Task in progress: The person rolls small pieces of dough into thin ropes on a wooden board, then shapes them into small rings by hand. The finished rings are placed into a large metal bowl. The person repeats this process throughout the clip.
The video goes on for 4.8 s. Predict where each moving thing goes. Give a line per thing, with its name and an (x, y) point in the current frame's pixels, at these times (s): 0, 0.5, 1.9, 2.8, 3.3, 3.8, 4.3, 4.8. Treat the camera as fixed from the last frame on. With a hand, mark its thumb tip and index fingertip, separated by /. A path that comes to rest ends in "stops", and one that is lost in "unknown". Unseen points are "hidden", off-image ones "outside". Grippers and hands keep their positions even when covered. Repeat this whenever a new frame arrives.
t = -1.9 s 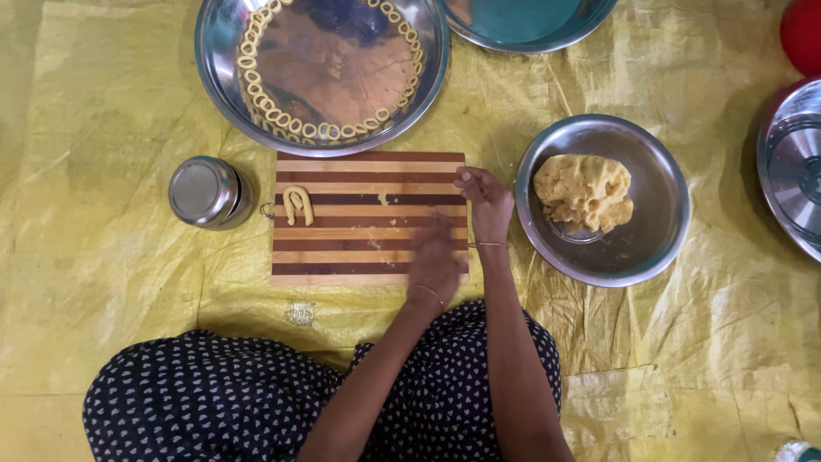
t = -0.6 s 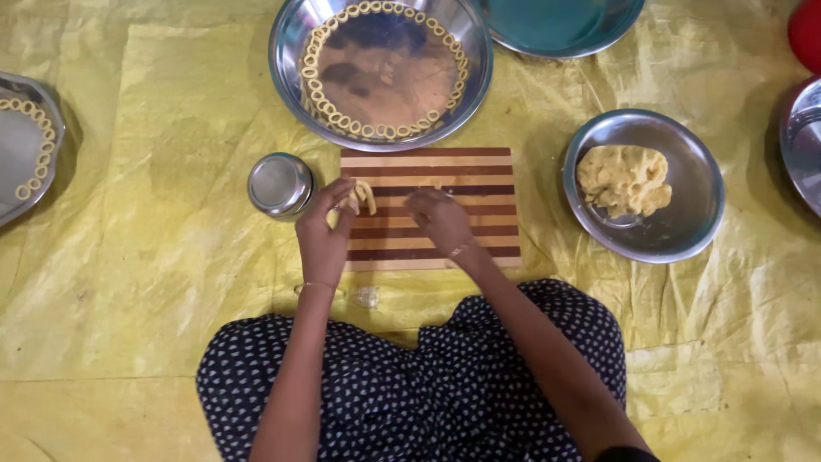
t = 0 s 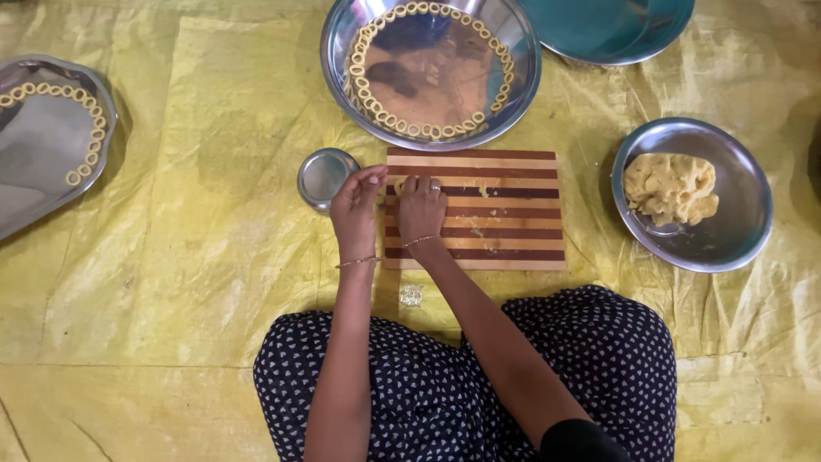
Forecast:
long yellow dough rope: (418, 206) (433, 217) (474, 228) hidden hidden hidden hidden hidden
left hand: (374, 178)/(380, 170) (415, 204)/(418, 186) (419, 223)/(408, 189) (422, 198)/(399, 169) (428, 197)/(406, 168) (427, 198)/(406, 173) (426, 201)/(406, 177) (430, 196)/(409, 167)
right hand: (409, 193)/(414, 182) (433, 204)/(429, 202) (485, 232)/(472, 217) (449, 170)/(473, 145) (452, 157)/(477, 137) (441, 249)/(461, 216) (446, 221)/(468, 193) (468, 143)/(497, 115)

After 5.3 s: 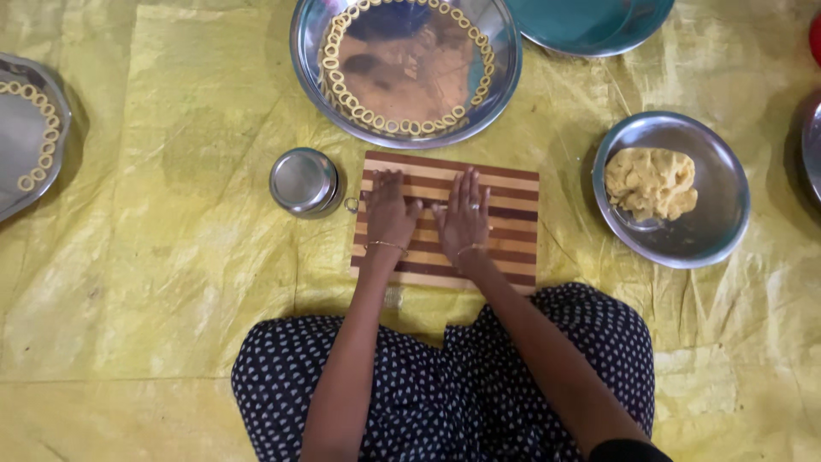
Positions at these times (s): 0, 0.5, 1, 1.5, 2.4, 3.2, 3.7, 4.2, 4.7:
striped wooden board: (446, 221) (449, 215) (446, 203) (448, 203) (456, 200) stops
long yellow dough rope: (454, 209) (464, 206) (469, 151) (465, 202) (477, 203) (480, 225) (472, 220) (478, 214) (455, 206)
left hand: (420, 200)/(399, 166) (440, 290)/(430, 212) (454, 282)/(426, 205) (454, 276)/(425, 205) (443, 268)/(421, 203) (445, 273)/(421, 207) stops
right hand: (434, 203)/(459, 175) (445, 205)/(461, 176) (469, 121)/(489, 92) (436, 200)/(457, 170) (450, 192)/(468, 161) (457, 250)/(471, 211) (475, 228)/(474, 211) (484, 215)/(479, 208) (438, 166)/(455, 137)

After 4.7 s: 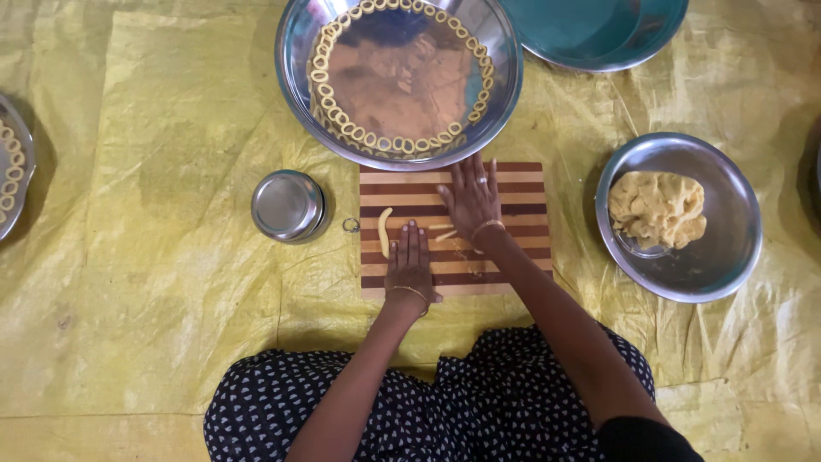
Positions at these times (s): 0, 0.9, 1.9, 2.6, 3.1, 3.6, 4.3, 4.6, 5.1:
long yellow dough rope: (455, 230) (468, 243) (468, 243) (453, 244) (458, 241) (468, 273) (472, 259) (470, 254) (474, 251)
left hand: (441, 298)/(419, 229) (506, 253)/(519, 241) (440, 245)/(402, 208) (415, 211)/(407, 199) (415, 212)/(408, 201) (418, 215)/(413, 204) (416, 259)/(408, 215) stops
right hand: (438, 185)/(457, 153) (461, 142)/(504, 101) (458, 176)/(466, 141) (465, 241)/(454, 240) (448, 171)/(475, 152) (433, 247)/(454, 214) (474, 231)/(490, 195) (473, 213)/(496, 180) (479, 208)/(500, 176)

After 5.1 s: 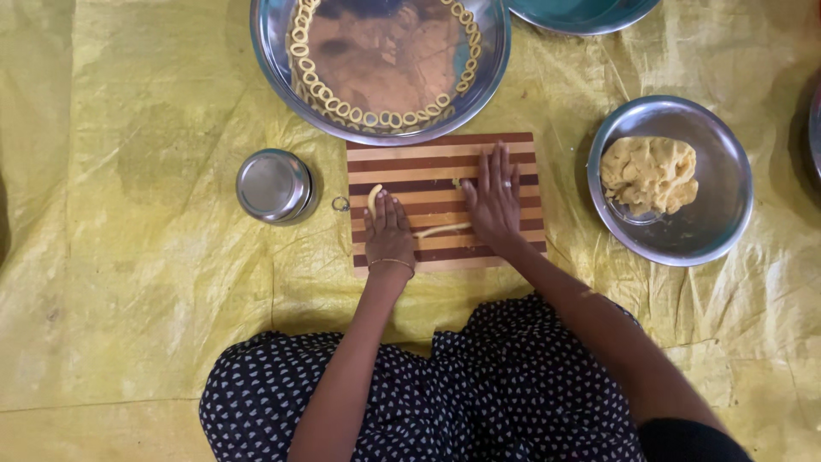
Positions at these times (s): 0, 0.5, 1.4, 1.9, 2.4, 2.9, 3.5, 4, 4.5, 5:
long yellow dough rope: (462, 226) (461, 210) (469, 216) (464, 205) (468, 199) (465, 201) (471, 194) (467, 204) (465, 203) (460, 226)
left hand: (401, 238)/(392, 194) (399, 240)/(391, 197) (399, 243)/(392, 197) (400, 241)/(392, 196) (401, 237)/(394, 195) (404, 221)/(373, 173) (390, 224)/(368, 179) (395, 216)/(376, 176) stops
right hand: (466, 181)/(488, 148) (470, 148)/(497, 119) (481, 162)/(503, 132) (448, 178)/(469, 143) (455, 170)/(481, 141) (430, 165)/(456, 132) (445, 145)/(476, 123) (404, 165)/(435, 139) (401, 160)/(428, 141) (391, 208)/(417, 180)

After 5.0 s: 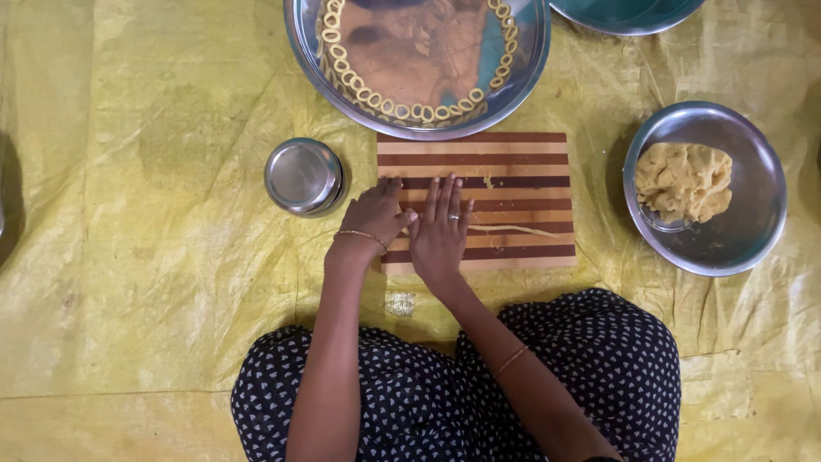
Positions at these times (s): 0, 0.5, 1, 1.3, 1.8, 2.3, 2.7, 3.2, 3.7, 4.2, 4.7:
long yellow dough rope: (482, 228) (481, 197) (481, 211) (480, 195) (483, 224) (479, 220) (480, 224) (481, 233) (480, 223) (476, 202) (475, 219)
left hand: (413, 213)/(394, 178) (397, 205)/(381, 187) (386, 201)/(379, 176) (381, 202)/(376, 179) (383, 200)/(378, 190) (381, 191)/(379, 189) stops
right hand: (413, 207)/(439, 179) (415, 148)/(448, 130) (414, 175)/(445, 146) (414, 151)/(447, 128) (423, 230)/(443, 191) (386, 270)/(402, 225) (384, 278)/(395, 231) (410, 274)/(426, 228) (408, 251)/(428, 204) (432, 158)/(457, 131) (423, 175)/(455, 145)

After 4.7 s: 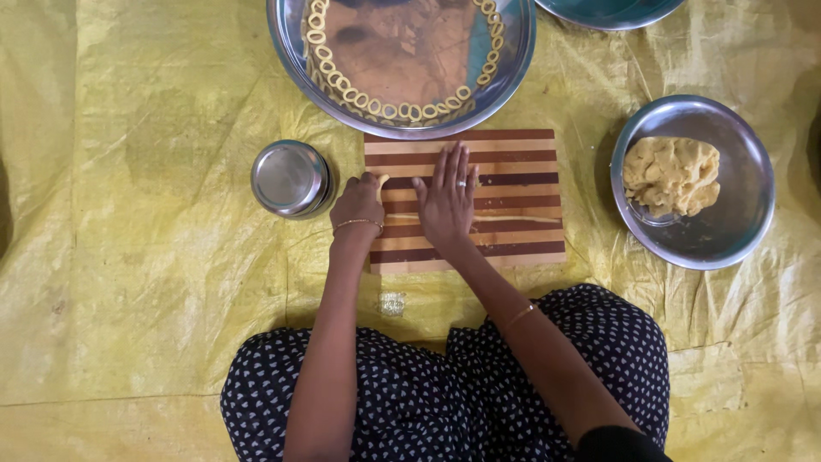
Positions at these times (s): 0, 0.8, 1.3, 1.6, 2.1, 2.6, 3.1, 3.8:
long yellow dough rope: (471, 218) (472, 210) (472, 220) (473, 217) (474, 229) (504, 229) stops
short thick dough strip: (380, 189) (379, 186) (379, 183) (380, 186) (367, 190) (354, 194) stops
small dough ring piece: hidden hidden hidden hidden hidden (444, 217) (445, 194) (443, 200)
left hand: (372, 197)/(372, 184) (371, 195)/(370, 185) (373, 200)/(370, 183) (371, 193)/(370, 181) (389, 198)/(399, 187) (434, 209)/(445, 210) (425, 210)/(426, 204) (437, 205)/(439, 198)
right hand: (417, 175)/(448, 145) (413, 168)/(444, 136) (393, 170)/(423, 139) (420, 214)/(422, 195) (417, 235)/(416, 223) (467, 210)/(462, 206) (463, 209)/(459, 199) (455, 214)/(455, 200)

